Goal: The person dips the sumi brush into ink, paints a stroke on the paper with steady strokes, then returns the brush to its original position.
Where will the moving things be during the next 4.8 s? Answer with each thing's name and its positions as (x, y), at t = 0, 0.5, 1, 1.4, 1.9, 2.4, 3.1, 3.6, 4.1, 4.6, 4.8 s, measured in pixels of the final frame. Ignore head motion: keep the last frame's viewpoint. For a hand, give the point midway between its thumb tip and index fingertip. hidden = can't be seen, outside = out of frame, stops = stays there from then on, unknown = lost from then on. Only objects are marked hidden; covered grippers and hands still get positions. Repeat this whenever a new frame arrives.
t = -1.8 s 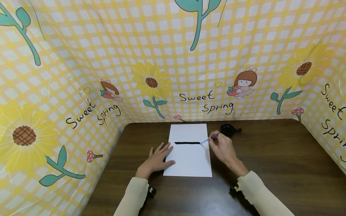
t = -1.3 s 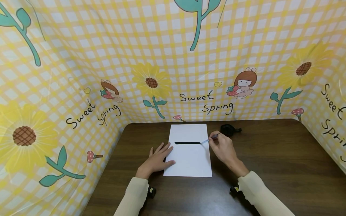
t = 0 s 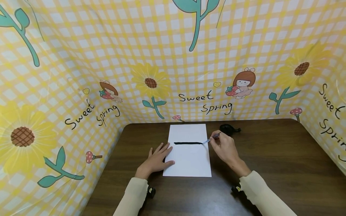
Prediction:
thin sumi ink brush: (211, 139) (213, 137) (215, 136) (217, 135) (220, 133) (224, 131) (231, 127) (237, 125) (241, 125) stops
right hand: (205, 137) (207, 135) (210, 134) (212, 133) (214, 131) (219, 129) (225, 125) (232, 124) (236, 124) stops

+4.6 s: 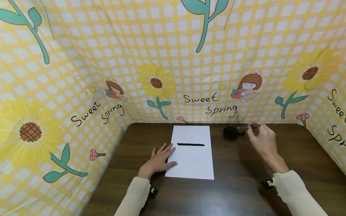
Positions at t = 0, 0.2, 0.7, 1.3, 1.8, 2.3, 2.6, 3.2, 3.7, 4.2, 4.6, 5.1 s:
thin sumi ink brush: (248, 127) (248, 127) (248, 128) (246, 132) (243, 137) (240, 140) (241, 141) (241, 142) stops
right hand: (243, 125) (242, 125) (239, 127) (237, 131) (233, 134) (231, 138) (233, 141) (234, 143) (235, 145) (235, 147) stops

